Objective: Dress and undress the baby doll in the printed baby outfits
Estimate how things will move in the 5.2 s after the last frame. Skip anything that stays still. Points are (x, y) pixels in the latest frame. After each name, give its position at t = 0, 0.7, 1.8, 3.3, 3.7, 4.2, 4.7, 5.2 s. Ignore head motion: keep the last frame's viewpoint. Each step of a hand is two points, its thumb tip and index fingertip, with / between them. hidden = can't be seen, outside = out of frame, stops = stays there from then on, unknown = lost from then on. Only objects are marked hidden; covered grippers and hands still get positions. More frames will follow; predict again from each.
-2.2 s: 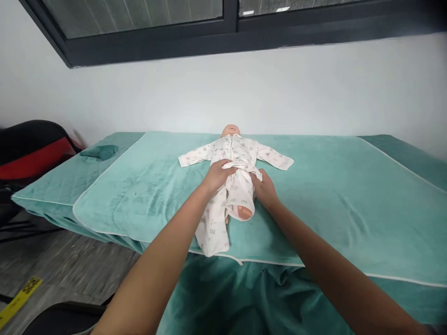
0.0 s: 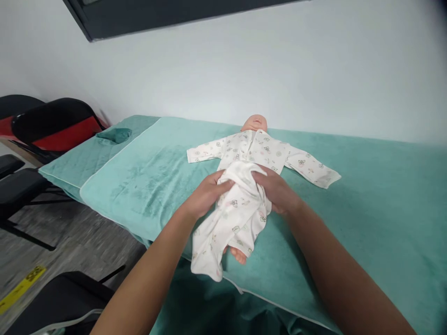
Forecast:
white printed baby pants: (233, 214) (233, 214) (236, 222) (225, 232) (227, 214) (228, 216) (229, 222) (231, 220)
left hand: (239, 185)/(239, 180) (240, 167)/(240, 176) (237, 207)/(236, 201) (208, 202)/(206, 201) (217, 176)/(219, 177) (213, 187)/(209, 184) (212, 203)/(206, 218) (205, 217)/(204, 213)

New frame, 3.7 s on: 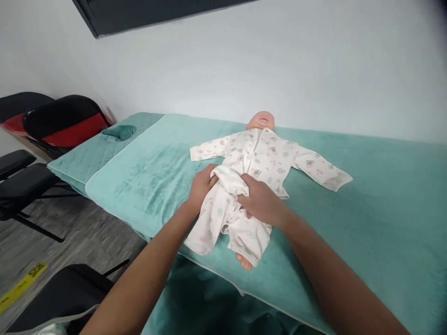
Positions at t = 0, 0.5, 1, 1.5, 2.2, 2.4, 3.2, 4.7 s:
white printed baby pants: (229, 214) (230, 217) (232, 223) (234, 221) (235, 219) (235, 219) (235, 219) (236, 212)
white printed baby shirt: (260, 157) (260, 157) (260, 157) (260, 157) (257, 152) (256, 153) (264, 158) (254, 146)
left hand: (220, 175)/(222, 176) (216, 186)/(212, 183) (214, 203)/(207, 218) (207, 217)/(206, 213) (189, 220)/(195, 211) (214, 180)/(219, 174) (192, 163)/(192, 163) (220, 173)/(216, 177)
right hand: (240, 198)/(239, 194) (244, 192)/(242, 187) (232, 203)/(231, 192) (240, 195)/(234, 188) (252, 177)/(259, 173) (251, 178)/(259, 176) (339, 188)/(338, 188) (271, 187)/(274, 186)

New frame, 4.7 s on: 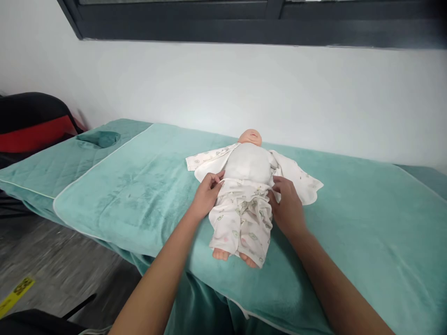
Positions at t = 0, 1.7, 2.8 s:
white printed baby pants: (241, 219) (249, 208) (245, 206)
right hand: (269, 193)/(271, 193) (266, 172)/(271, 163) (261, 151)/(265, 155)

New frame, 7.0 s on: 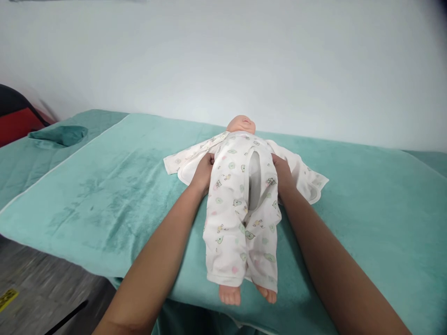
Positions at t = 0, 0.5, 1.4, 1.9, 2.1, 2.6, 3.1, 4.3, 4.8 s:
white printed baby pants: (243, 205) (244, 203) (242, 203) (241, 203) (241, 203) (240, 208) (240, 204) (237, 210) (237, 217)
right hand: (263, 161)/(258, 164) (263, 161)/(262, 167) (263, 161)/(259, 165) (260, 162)/(255, 164) (268, 160)/(262, 159) (235, 139)/(240, 140) (238, 134)/(241, 134) (234, 291)/(224, 285) (249, 324)/(241, 304)

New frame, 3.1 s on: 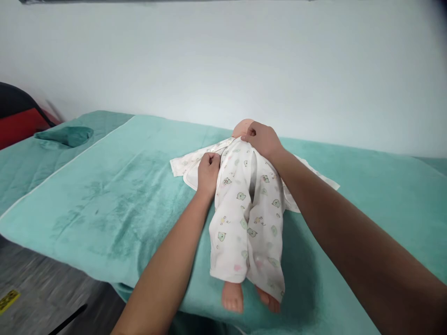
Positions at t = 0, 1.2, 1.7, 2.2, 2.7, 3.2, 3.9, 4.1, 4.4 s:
white printed baby pants: (247, 209) (248, 217) (248, 224) (249, 213) (251, 221) (252, 222) (250, 213) stops
baby doll: (247, 173) (250, 181) stops
left hand: (218, 157)/(221, 161) (230, 301)/(232, 280) (228, 311)/(228, 296) (261, 307)/(264, 285) (273, 319)/(279, 317) (262, 316)/(270, 323) (214, 209)/(217, 200) (217, 200)/(221, 194) (222, 206)/(225, 201)
right hand: (246, 138)/(249, 138) (247, 304)/(236, 298) outside/(258, 321) (276, 305)/(274, 288) outside/(293, 333) outside (288, 217)/(278, 209) (280, 208)/(272, 204) (278, 213)/(269, 210)

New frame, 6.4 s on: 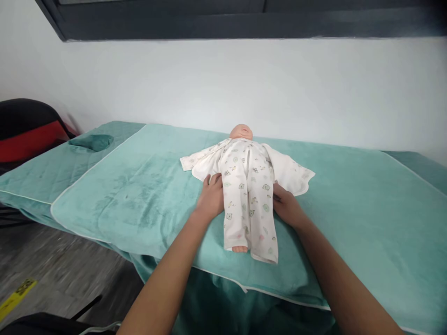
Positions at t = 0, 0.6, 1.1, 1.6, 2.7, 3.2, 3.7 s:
left hand: (228, 193)/(233, 185) (229, 190)/(234, 183) (221, 200)/(227, 194) (199, 174)/(191, 171) (198, 174)/(198, 167) (204, 176)/(206, 169) (203, 177)/(204, 169)
right hand: (266, 196)/(259, 195) (264, 197)/(256, 192) (268, 203)/(265, 211) (297, 182)/(301, 178) (238, 147)/(236, 151) (252, 191)/(256, 179) (270, 208)/(267, 207)

